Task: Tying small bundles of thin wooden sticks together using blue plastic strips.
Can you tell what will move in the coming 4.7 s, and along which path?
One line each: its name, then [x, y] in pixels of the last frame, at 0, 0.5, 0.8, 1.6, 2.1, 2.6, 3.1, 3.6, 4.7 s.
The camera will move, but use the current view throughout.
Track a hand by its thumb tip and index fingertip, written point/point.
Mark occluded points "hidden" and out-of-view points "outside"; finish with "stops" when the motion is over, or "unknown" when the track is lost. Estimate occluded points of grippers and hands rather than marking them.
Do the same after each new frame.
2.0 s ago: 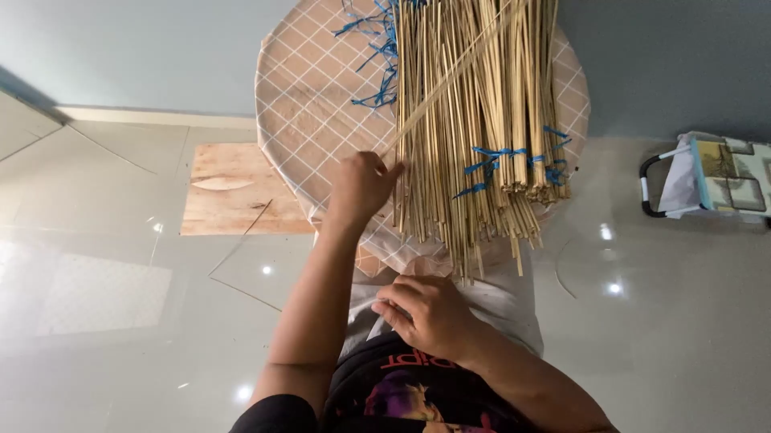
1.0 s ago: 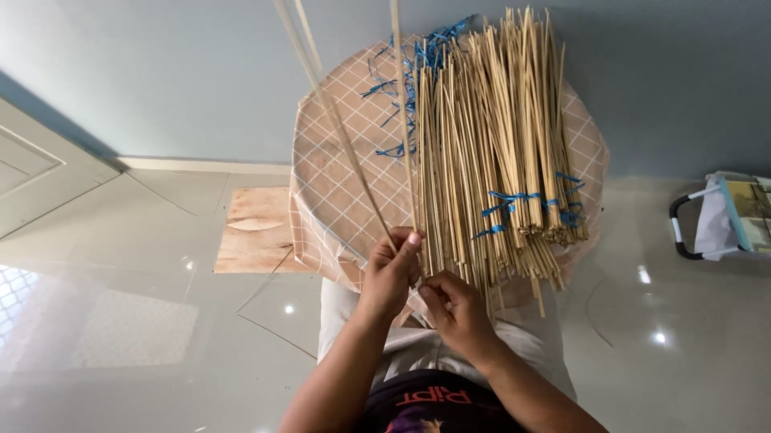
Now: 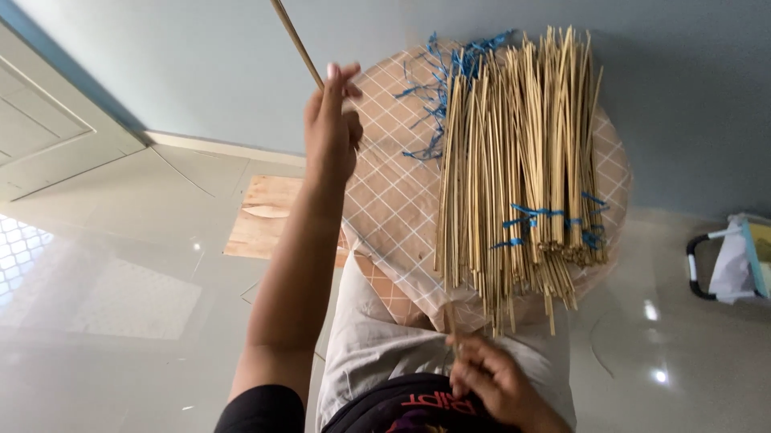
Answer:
bunch of thin wooden sticks: [299, 48] [381, 150] [408, 124] [438, 124] [428, 124] [472, 146] [462, 143] [454, 106] [444, 140]
left hand: [328, 74]/[356, 71] [441, 242]/[461, 261] [431, 200]/[426, 216] [426, 202]/[428, 209] [469, 260]/[469, 253] [476, 270]/[474, 289] [465, 270]/[474, 289] [443, 194]/[432, 215] [461, 247]/[461, 247]
right hand: [459, 371]/[447, 338] [452, 308]/[457, 340] [430, 350]/[434, 358] [434, 337]/[437, 342] [464, 307]/[458, 293] [461, 310]/[461, 296] [463, 305]/[463, 301] [458, 322]/[456, 320] [462, 293]/[446, 288]

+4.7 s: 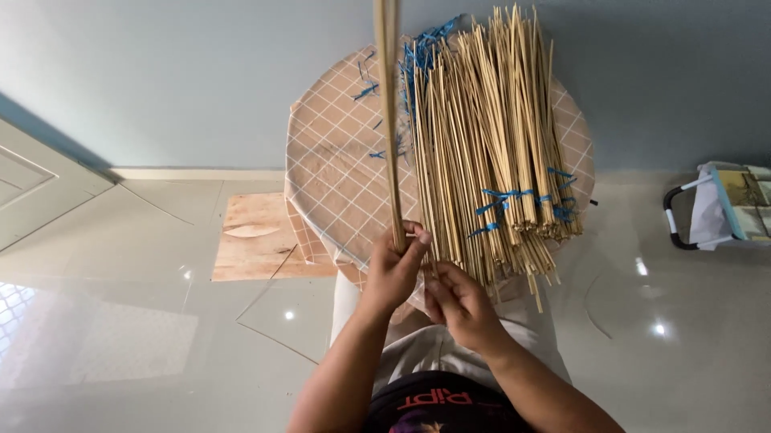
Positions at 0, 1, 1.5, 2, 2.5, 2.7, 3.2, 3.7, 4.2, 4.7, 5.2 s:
bunch of thin wooden sticks: [390, 132] [456, 138] [618, 223] [630, 247] [625, 250] [626, 249] [628, 230] [710, 176] outside [707, 152] [596, 178]
thin wooden stick: hidden hidden hidden hidden hidden hidden [391, 149] [612, 187] [555, 214] [409, 258] [491, 223]
left hand: [426, 235]/[427, 235] [464, 264]/[456, 268] [485, 301]/[484, 273] [442, 264]/[473, 283] [419, 223]/[400, 229] [418, 234]/[410, 242] [395, 231]/[390, 221] [447, 311]/[452, 306] [391, 303]/[393, 298] [240, 256]/[248, 258] [331, 175]/[349, 174]
right hand: [435, 280]/[419, 279] [450, 292]/[447, 272] [495, 277]/[480, 256] [580, 264]/[554, 253] [537, 267]/[513, 283] [524, 272]/[505, 289] [512, 269]/[494, 285] [597, 206]/[572, 206] [678, 159]/[705, 141] [597, 258]/[589, 231] [517, 319]/[503, 332]

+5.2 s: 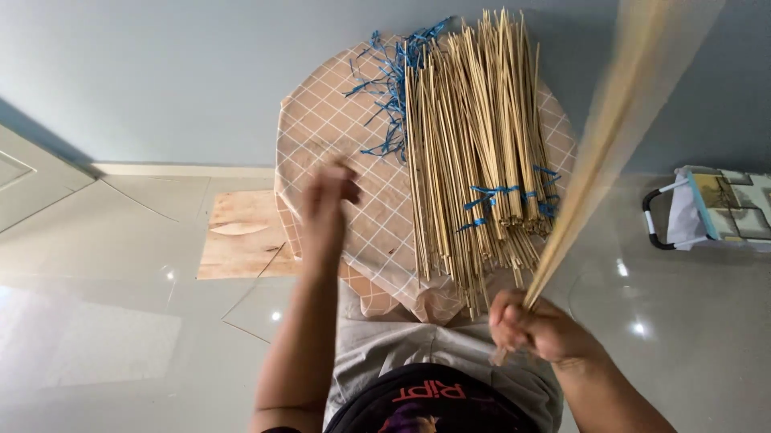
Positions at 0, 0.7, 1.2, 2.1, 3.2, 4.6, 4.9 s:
bunch of thin wooden sticks: [590, 180] [659, 221] [639, 203] [564, 160] [521, 135] [613, 153] [598, 139]
thin wooden stick: [489, 222] [660, 152] [621, 145] hidden hidden hidden hidden
thin wooden stick: hidden [412, 167] [403, 158] [404, 149] hidden hidden hidden
thin wooden stick: hidden hidden hidden hidden hidden [418, 145] [410, 120]
left hand: [336, 172]/[353, 171] [414, 250]/[403, 231] [392, 247]/[395, 242] [426, 256]/[430, 249] [403, 253]/[402, 255] [401, 222]/[402, 217] [409, 229]/[410, 217]
right hand: [512, 316]/[499, 328] [574, 246]/[543, 264] [549, 248]/[527, 263] [476, 268]/[472, 251] [433, 196]/[428, 213] [505, 229]/[501, 245] [490, 222]/[474, 221]

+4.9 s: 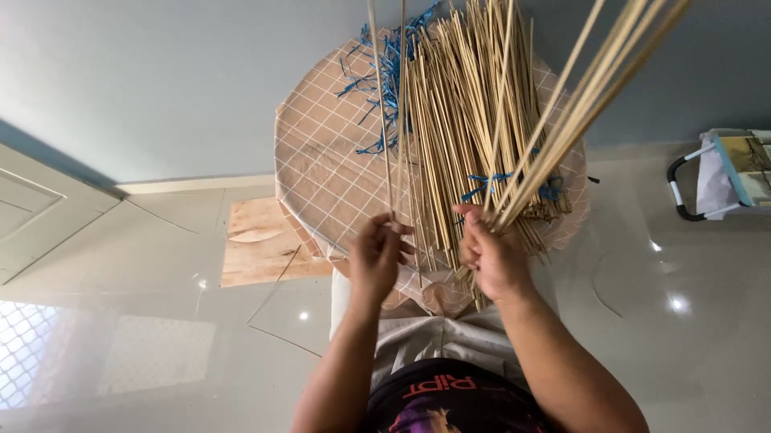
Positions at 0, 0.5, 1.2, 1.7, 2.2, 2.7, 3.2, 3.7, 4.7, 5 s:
bunch of thin wooden sticks: [572, 120] [553, 118] [641, 163] [695, 142] [651, 180] [550, 141] [631, 150] [463, 135] [631, 161] [643, 139]
thin wooden stick: [383, 120] [419, 117] [427, 116] [523, 196] [420, 210] [287, 188] [351, 158] [346, 153] hidden hidden
left hand: [393, 229]/[395, 217] [436, 249]/[430, 240] [402, 241]/[420, 235] [397, 266]/[402, 259] [284, 250]/[289, 250] [400, 219]/[406, 208] [390, 222]/[397, 211] [375, 215]/[378, 204] [423, 231]/[409, 231] [395, 223]/[391, 217]
right hand: [473, 215]/[458, 216] [445, 218]/[443, 235] [521, 198]/[491, 209] [621, 146]/[611, 137] [611, 170]/[627, 164] [477, 244]/[476, 229] [575, 175]/[543, 185] [419, 186]/[406, 204] [572, 183]/[545, 210] [557, 195]/[533, 223]

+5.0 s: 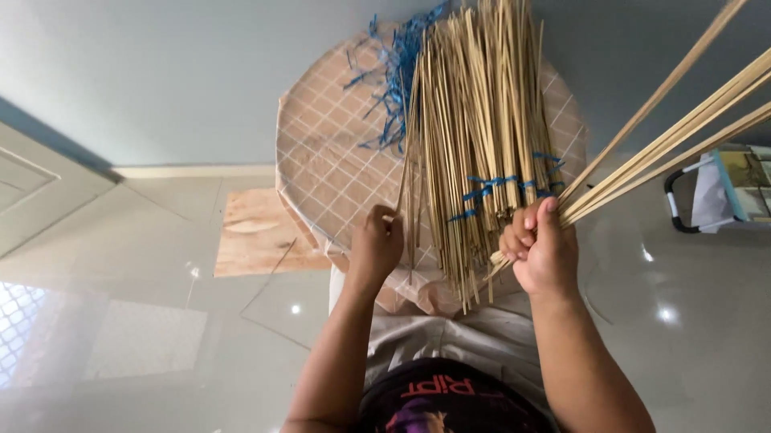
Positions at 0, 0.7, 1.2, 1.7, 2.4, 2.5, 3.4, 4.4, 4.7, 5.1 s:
bunch of thin wooden sticks: [651, 150] [593, 119] [548, 88] [557, 92] [488, 106] [463, 107] [230, 215] [236, 207] [261, 180] [253, 191]
pair of thin wooden sticks: [408, 138] [370, 122] [483, 152] [499, 135] hidden hidden hidden hidden hidden hidden
left hand: [398, 222]/[394, 217] [372, 223]/[380, 213] [423, 238]/[432, 227] [425, 240]/[431, 240] [405, 224]/[395, 216] [420, 216]/[391, 181] [294, 219]/[323, 242] [369, 249]/[377, 274] [401, 231]/[391, 255] [379, 230]/[385, 258]
right hand: [562, 202]/[537, 229] [497, 188]/[470, 188] [456, 188]/[440, 199] [456, 177]/[439, 180] [419, 201]/[425, 237] [402, 220]/[402, 237] [411, 278]/[402, 246] [422, 302]/[418, 304] [428, 285]/[423, 292] [429, 284]/[425, 298]

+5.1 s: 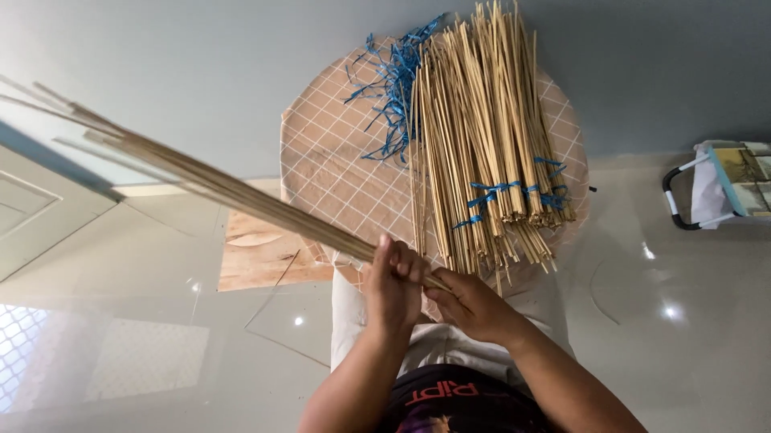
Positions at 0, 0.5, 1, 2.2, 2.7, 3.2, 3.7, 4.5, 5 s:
bunch of thin wooden sticks: [253, 202] [365, 152] [509, 137] [503, 116] [498, 116] [504, 118] [438, 131] [476, 94] [290, 111]
thin wooden stick: hidden hidden [411, 174] [410, 157] [400, 113] hidden hidden hidden hidden
left hand: [380, 237]/[387, 265] [440, 250]/[446, 280] [422, 240]/[404, 239] [403, 238]/[402, 226] [376, 245]/[382, 227] [453, 272]/[458, 260] [464, 254]/[442, 216] [446, 247]/[461, 236] [436, 237]/[427, 256]
right hand: [432, 290]/[428, 303] [421, 308]/[427, 325] [486, 255]/[481, 273] [480, 258]/[475, 274] [475, 251]/[465, 262] [464, 255]/[447, 248] [442, 253]/[445, 275] [439, 270]/[433, 286] [425, 298]/[411, 276]

